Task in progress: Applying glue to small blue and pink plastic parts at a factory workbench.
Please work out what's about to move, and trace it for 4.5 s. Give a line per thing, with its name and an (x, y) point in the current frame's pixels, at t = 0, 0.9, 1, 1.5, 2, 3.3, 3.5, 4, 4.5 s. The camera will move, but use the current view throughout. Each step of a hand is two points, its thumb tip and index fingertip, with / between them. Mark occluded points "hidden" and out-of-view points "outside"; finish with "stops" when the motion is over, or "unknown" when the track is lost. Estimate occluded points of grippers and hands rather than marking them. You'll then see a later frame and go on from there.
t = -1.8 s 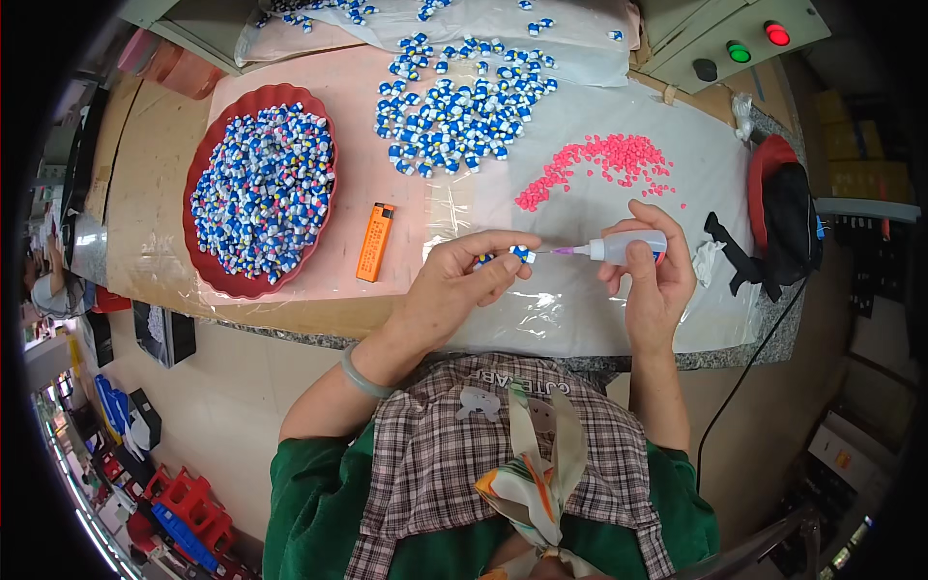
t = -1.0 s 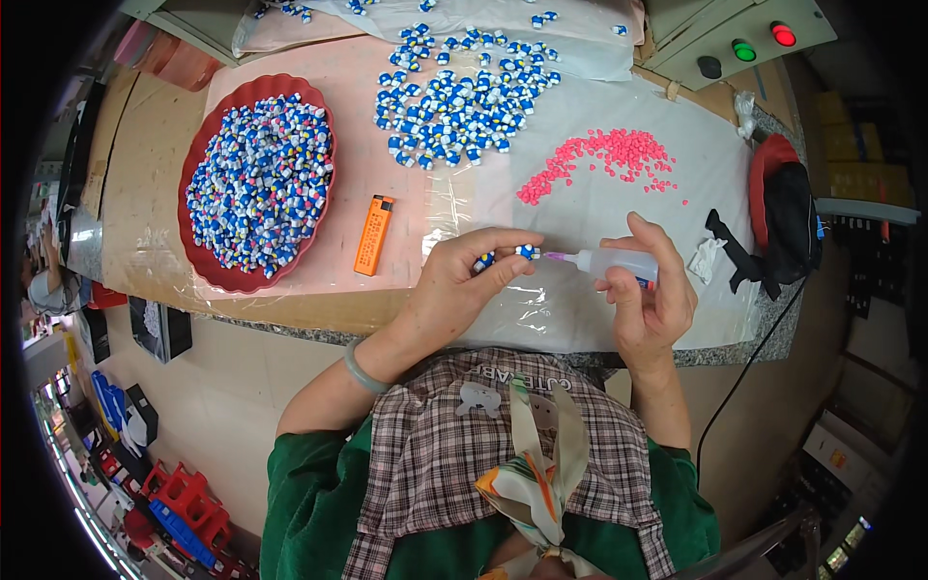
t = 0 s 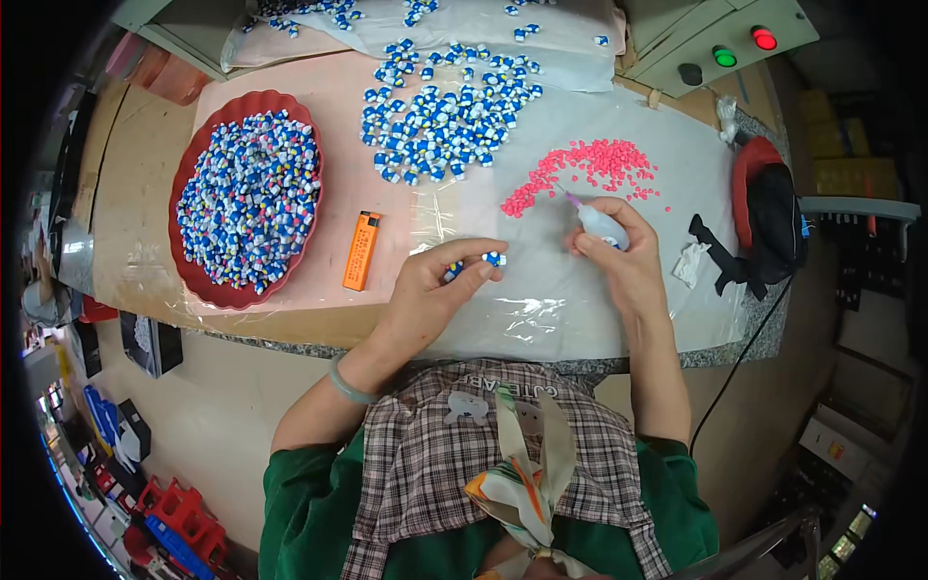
small glue bottle with purple nozzle: (600, 225) (571, 214) (574, 216) (580, 241) (565, 256) (572, 256) (579, 254) (588, 247) (612, 256)
small blue and white plastic part: hidden hidden hidden hidden hidden hidden hidden (502, 248) (510, 264)
left hand: (489, 266)/(502, 246) (494, 273)/(504, 251) (494, 273)/(504, 252) (495, 272)/(505, 250) (502, 278)/(513, 254) (460, 158)/(456, 144) (471, 185)/(467, 177) (489, 237)/(511, 242) (508, 274)/(521, 255)
right hand: (577, 238)/(586, 211) (564, 220)/(568, 200) (565, 220)/(571, 202) (547, 252)/(553, 248) (523, 267)/(537, 256) (535, 260)/(543, 252) (543, 260)/(550, 250) (580, 251)/(581, 228) (598, 256)/(615, 212)

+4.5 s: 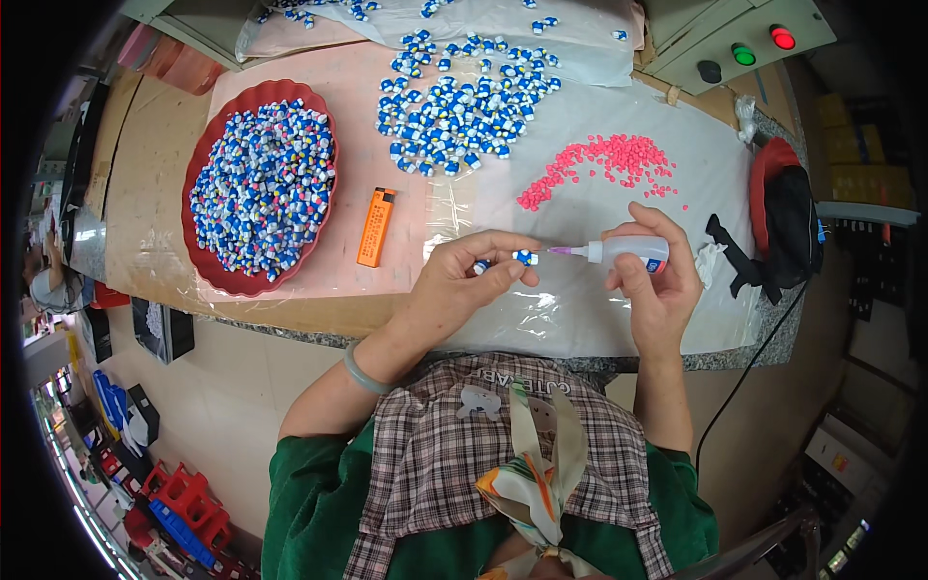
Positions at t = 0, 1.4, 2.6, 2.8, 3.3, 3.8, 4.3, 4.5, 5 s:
small glue bottle with purple nozzle: (628, 252) (629, 258) (644, 211) (603, 224) (566, 222) (586, 255) (581, 258) (578, 262) (584, 252)
small blue and white plastic part: (525, 258) (517, 255) (495, 263) (497, 263) (492, 265) (520, 258) (522, 262) (520, 263) (505, 251)
left hand: (522, 268)/(537, 249) (518, 270)/(526, 246) (493, 277)/(502, 256) (494, 277)/(502, 255) (489, 277)/(500, 256) (517, 271)/(522, 248) (521, 276)/(523, 250) (519, 276)/(521, 250) (506, 261)/(515, 238)
right hand: (614, 252)/(632, 208) (621, 256)/(634, 219) (606, 212)/(605, 199) (579, 220)/(583, 204) (565, 224)/(566, 207) (542, 266)/(542, 265) (536, 264)/(540, 264) (532, 264)/(538, 263) (543, 256)/(557, 251)

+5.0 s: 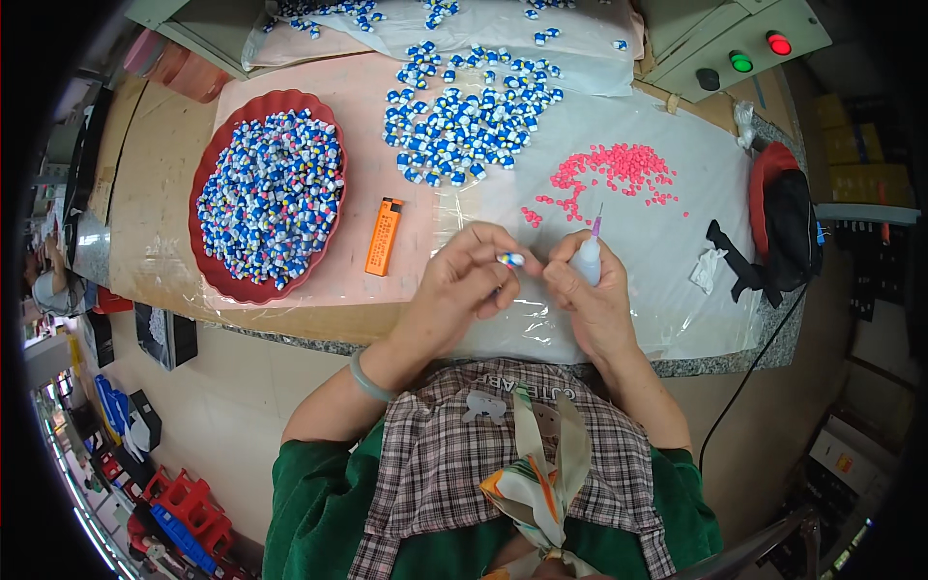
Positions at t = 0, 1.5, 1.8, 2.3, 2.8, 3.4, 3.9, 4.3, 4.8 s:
small glue bottle with purple nozzle: (587, 260) (641, 264) (639, 278) (632, 290) (623, 294) (645, 263) (612, 236) (605, 224) (599, 263)
left hand: (511, 269)/(520, 247) (529, 270)/(535, 253) (526, 282)/(537, 263) (528, 287)/(542, 267) (532, 287)/(543, 265) (523, 283)/(534, 264) (519, 286)/(528, 270) (520, 287)/(531, 268) (529, 287)/(536, 264)
right hand: (547, 264)/(561, 259) (628, 261)/(642, 241) (636, 279)/(648, 233) (628, 293)/(648, 242) (604, 298)/(636, 246) (641, 263)/(652, 242) (601, 232)/(608, 220) (596, 224)/(599, 213) (562, 273)/(575, 260)

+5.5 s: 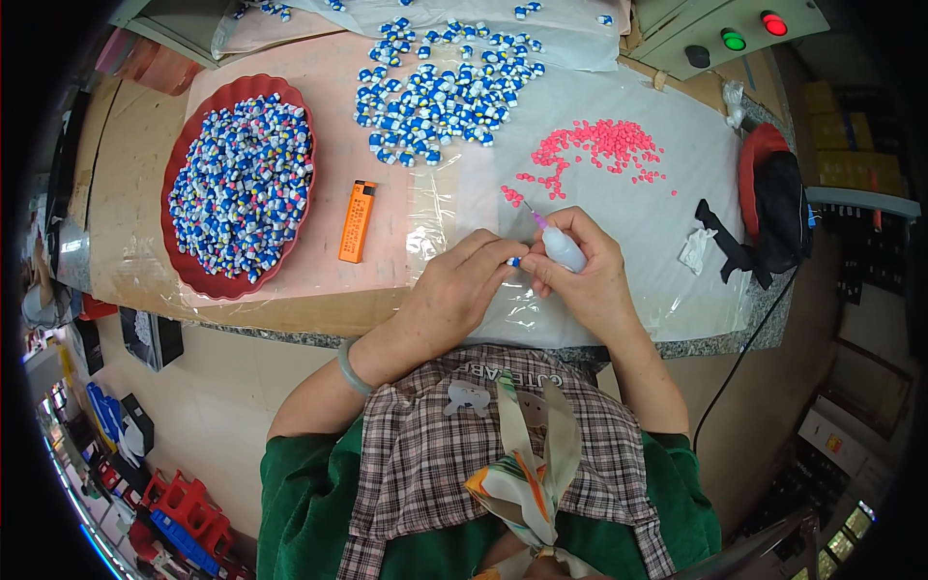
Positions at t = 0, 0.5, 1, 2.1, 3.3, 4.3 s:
small glue bottle with purple nozzle: (563, 248) (589, 239) (586, 247) (596, 243) (613, 260) (624, 255)
small blue and white plastic part: (513, 261) (457, 228) hidden hidden hidden hidden
small blue and white plastic part: hidden hidden hidden (451, 196) (516, 249) (511, 245)
left hand: (508, 271)/(523, 248) (458, 202)/(467, 208) (436, 161)/(430, 155) (448, 207)/(442, 188) (514, 260)/(520, 239) (506, 257)/(516, 237)
right hand: (524, 258)/(540, 237) (552, 241)/(560, 232) (551, 248)/(559, 242) (590, 244)/(595, 223) (609, 262)/(628, 214) (618, 254)/(629, 223)

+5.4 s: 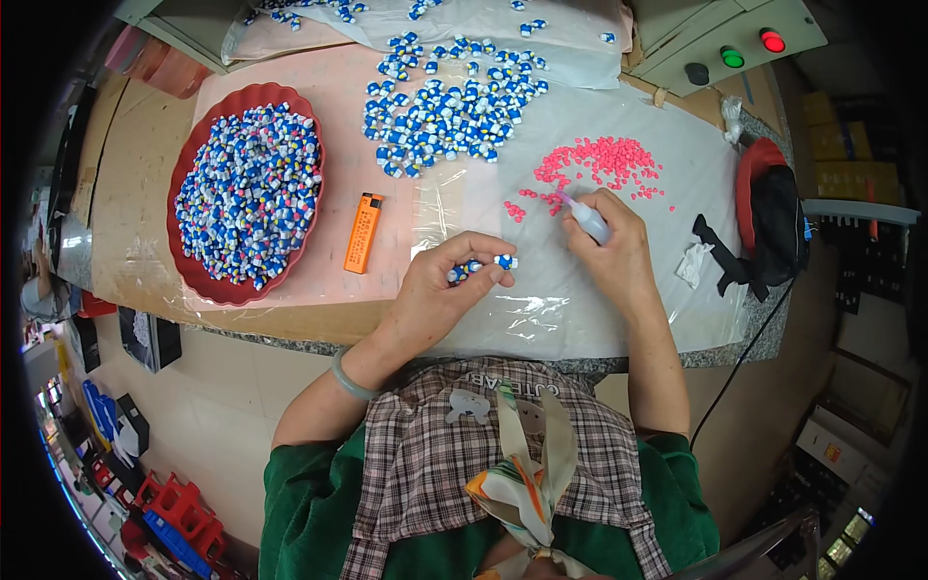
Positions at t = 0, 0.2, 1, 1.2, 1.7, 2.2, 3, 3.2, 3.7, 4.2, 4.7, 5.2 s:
small glue bottle with purple nozzle: (589, 220) (597, 244) (560, 268) (566, 262) (602, 253) (600, 262) (615, 256) (616, 269) (608, 281) (596, 285) (617, 234) (578, 219)
left hand: (498, 272)/(510, 255) (502, 273)/(514, 256) (510, 283)/(521, 262) (509, 278)/(519, 258) (279, 185)/(280, 161) (415, 183)/(415, 170) (503, 268)/(514, 248) (506, 275)/(514, 250) (509, 281)/(513, 254) (510, 281)/(517, 255) (490, 273)/(498, 249) (492, 275)/(497, 255)
right hand: (573, 223)/(580, 214) (563, 247)/(568, 242) (530, 276)/(539, 261) (525, 271)/(542, 251) (566, 252)/(574, 241) (565, 258)/(575, 254) (608, 254)/(616, 223) (615, 268)/(626, 222) (603, 281)/(622, 234) (580, 288)/(610, 242) (598, 241)/(611, 223) (569, 218)/(571, 201)

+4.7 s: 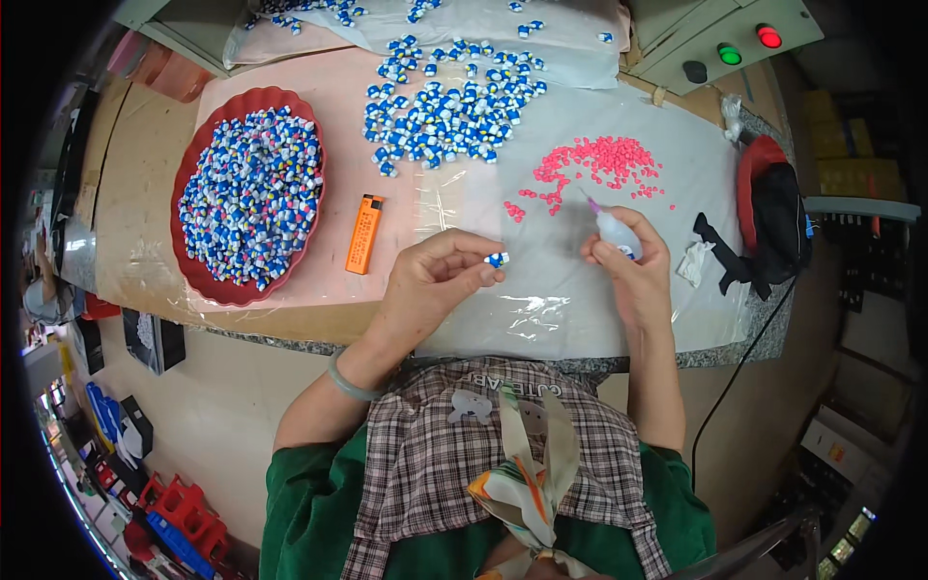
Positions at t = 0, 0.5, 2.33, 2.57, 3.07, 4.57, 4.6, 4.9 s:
small glue bottle with purple nozzle: (616, 233) (577, 219) (561, 251) (571, 250) (575, 259) (621, 262) (620, 263) (616, 273)
small blue and white plastic part: (496, 260) (497, 264) (508, 257) (472, 227) hidden hidden hidden hidden
left hand: (490, 273)/(498, 249) (493, 275)/(497, 255) (506, 266)/(508, 246) (482, 235)/(494, 211) (480, 163)/(488, 147) (512, 270)/(520, 252) stops
right hand: (597, 240)/(610, 223) (568, 218)/(570, 201) (519, 255)/(527, 252) (532, 256)/(541, 248) (540, 261)/(550, 258) (625, 259)/(632, 217) (626, 262)/(633, 218) (617, 276)/(633, 224)

